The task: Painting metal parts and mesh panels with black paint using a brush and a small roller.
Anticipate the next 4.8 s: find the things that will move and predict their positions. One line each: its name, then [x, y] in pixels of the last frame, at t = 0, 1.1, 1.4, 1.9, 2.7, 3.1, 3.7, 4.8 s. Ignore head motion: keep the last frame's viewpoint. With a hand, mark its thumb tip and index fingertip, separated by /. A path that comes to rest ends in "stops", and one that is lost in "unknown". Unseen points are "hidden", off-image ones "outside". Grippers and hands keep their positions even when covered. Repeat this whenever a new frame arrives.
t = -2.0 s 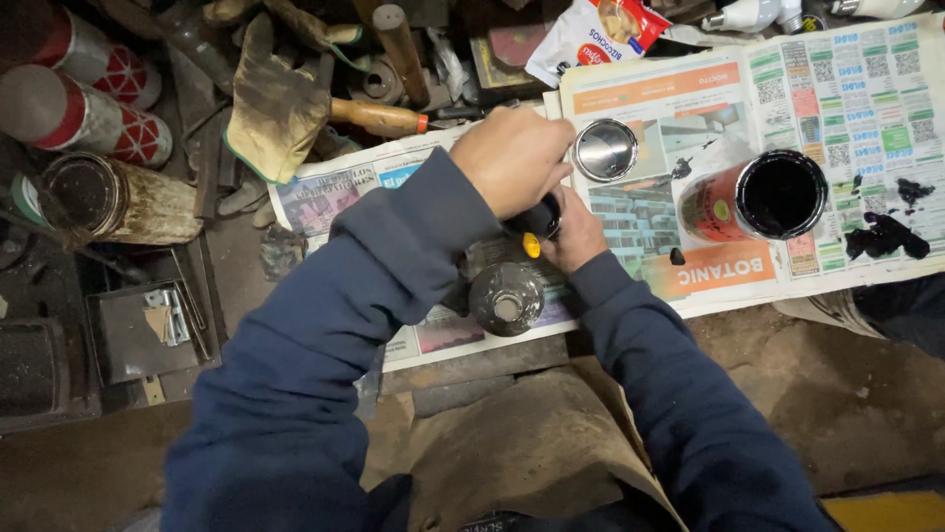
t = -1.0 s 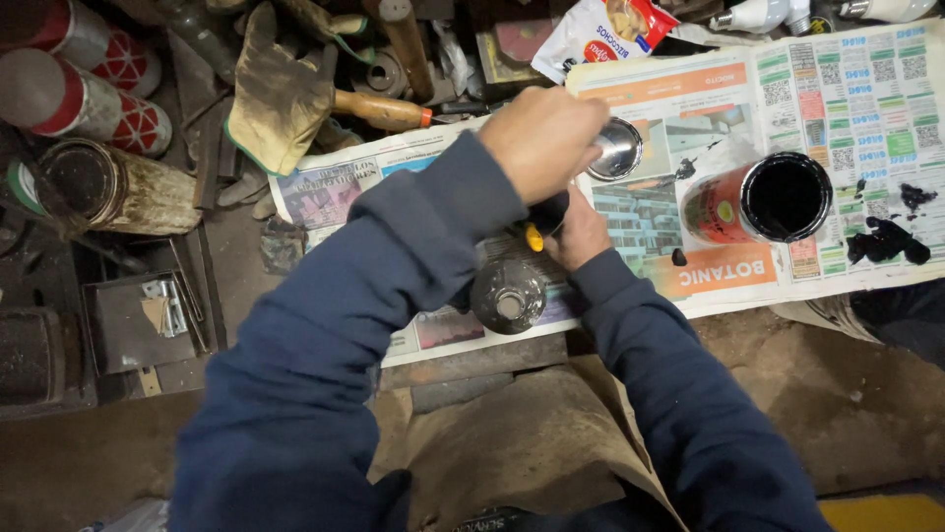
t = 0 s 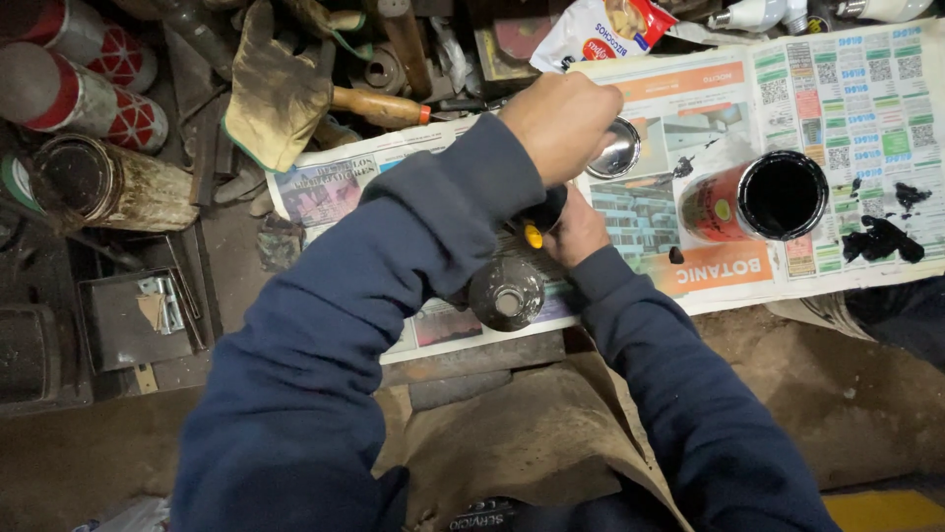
small black paint roller: hidden [524, 173] [535, 169] [765, 382] outside outside outside outside
left hand: [612, 137]/[597, 115] [546, 113]/[514, 109] [520, 132]/[489, 133] [613, 426]/[636, 408] [586, 420]/[597, 390] [585, 389]/[596, 373] outside outside
right hand: [537, 227]/[543, 180] [526, 236]/[537, 176] [527, 243]/[557, 173] [675, 466]/[647, 416] outside outside outside outside

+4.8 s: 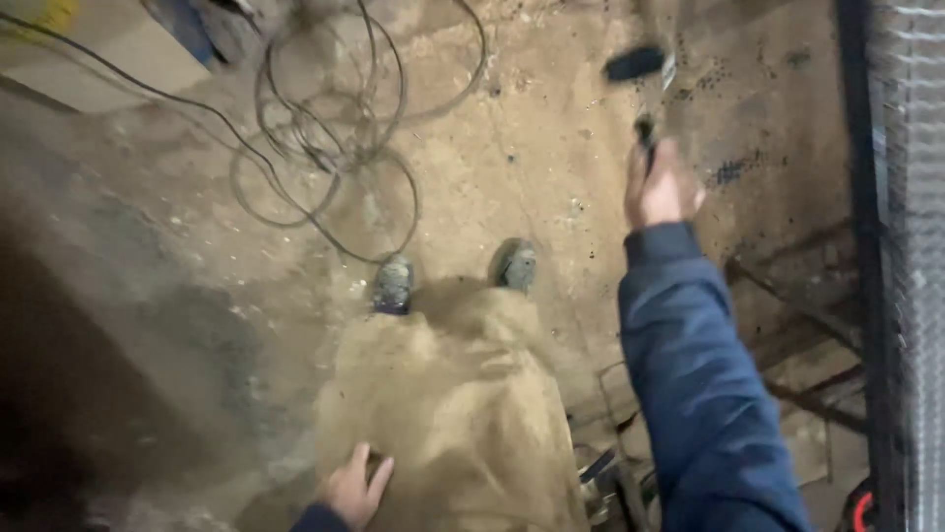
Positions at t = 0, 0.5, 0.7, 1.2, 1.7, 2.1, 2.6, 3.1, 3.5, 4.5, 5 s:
small black paint roller: [639, 68] [656, 214] [652, 143] [615, 183] [618, 177] [620, 172] [613, 184] [601, 266] [590, 336] outside outside
right hand: [635, 147]/[651, 151] [654, 238]/[671, 249] [654, 173]/[673, 177] [607, 182]/[613, 184] [640, 163]/[648, 153] [633, 180]/[647, 183] [620, 194]/[633, 190] [620, 207]/[630, 210] [591, 366]/[599, 371] outside unknown

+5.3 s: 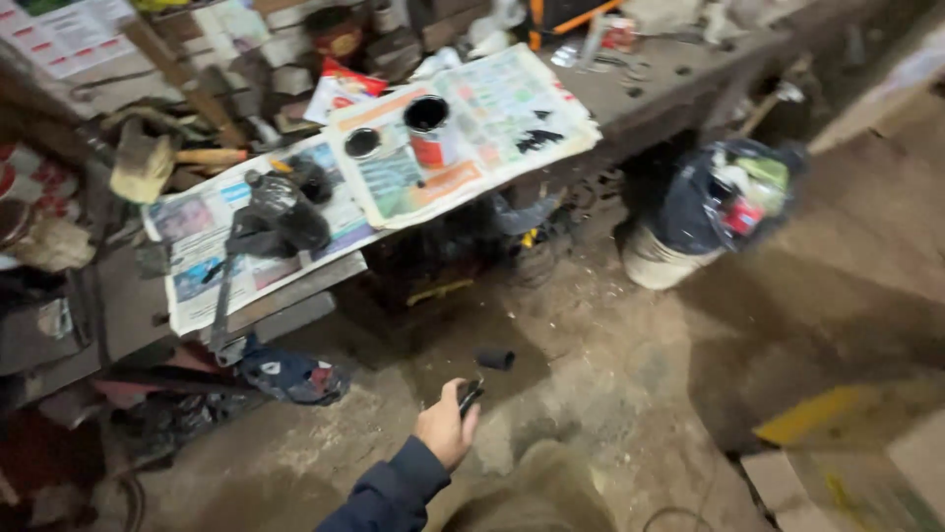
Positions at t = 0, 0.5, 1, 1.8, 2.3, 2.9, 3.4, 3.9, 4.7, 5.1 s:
small black paint roller: [493, 361] [439, 274] [410, 289] [463, 107] [476, 157] [481, 140] [483, 115] [438, 100] [435, 103] [460, 154]
open can of black paint: [428, 130] [428, 130] [418, 118] [375, 153] stops
left hand: [477, 408]/[462, 379] [447, 324]/[418, 310] [404, 334]/[384, 334] [472, 136]/[468, 133] [487, 188]/[477, 173] [484, 168]/[476, 158] [490, 138]/[483, 136] [452, 122]/[448, 124] [449, 125]/[445, 130] [467, 180]/[456, 171]

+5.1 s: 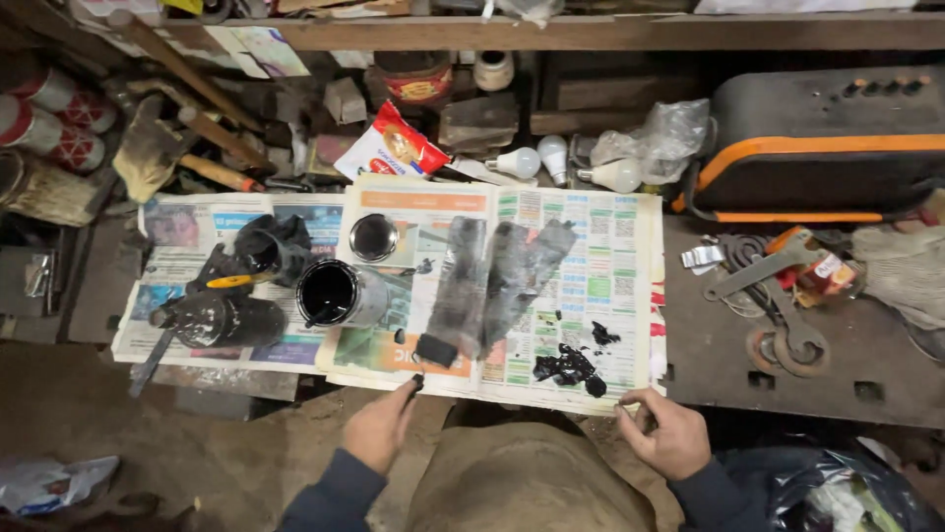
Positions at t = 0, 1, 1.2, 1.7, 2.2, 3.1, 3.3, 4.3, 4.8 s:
small black paint roller: [436, 352] [468, 324] [555, 286] [514, 298] [444, 302] [439, 303] [460, 305] [513, 329] [529, 344]
left hand: [413, 403]/[413, 377] [414, 349]/[422, 339] [514, 301]/[512, 298] [459, 338]/[473, 312] [433, 365]/[422, 370] [418, 373]/[410, 366] [431, 369]/[419, 356] [463, 390]/[483, 425] [470, 405]/[491, 441]
right hand: [620, 412]/[627, 399] [638, 417]/[647, 403] [647, 426]/[656, 410] [649, 438]/[659, 424] [620, 425]/[626, 411] [618, 435]/[624, 419] [616, 435]/[623, 420] [562, 392]/[572, 376] [562, 372]/[567, 356]

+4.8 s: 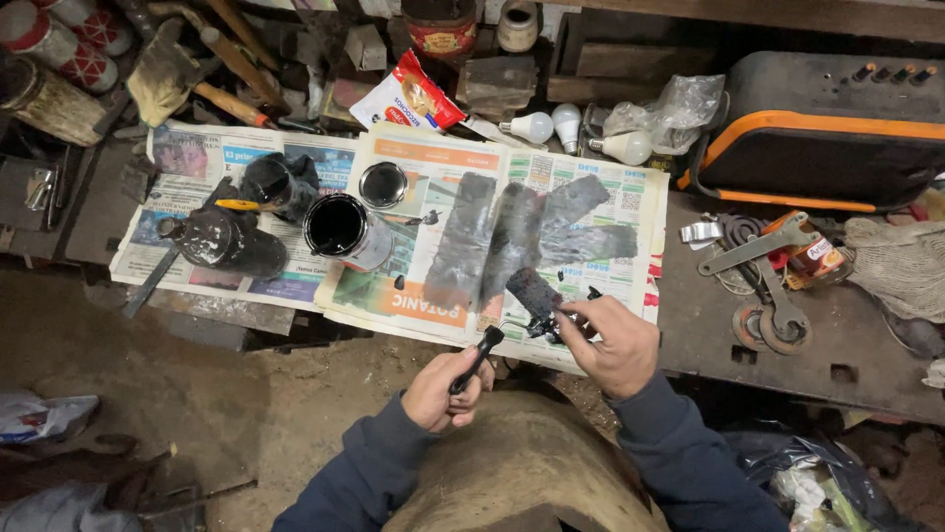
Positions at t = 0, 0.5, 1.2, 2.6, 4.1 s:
small black paint roller: [532, 294] [528, 298] [332, 288] outside outside
open can of black paint: [347, 231] [347, 231] [347, 231] outside hidden
left hand: [468, 347]/[485, 384] [471, 359]/[483, 392] [301, 367]/[310, 363] outside outside
right hand: [563, 317]/[569, 301] [567, 305]/[570, 295] [366, 311]/[398, 246] outside unknown

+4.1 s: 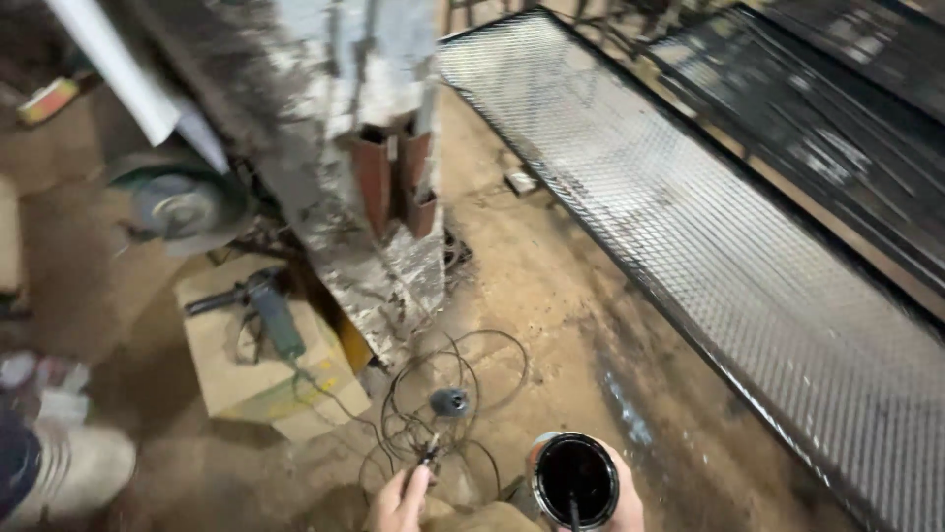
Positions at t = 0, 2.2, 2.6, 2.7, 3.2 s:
small black paint roller: [449, 403] outside outside outside outside
left hand: [421, 473]/[430, 480] outside outside/[12, 2] outside outside

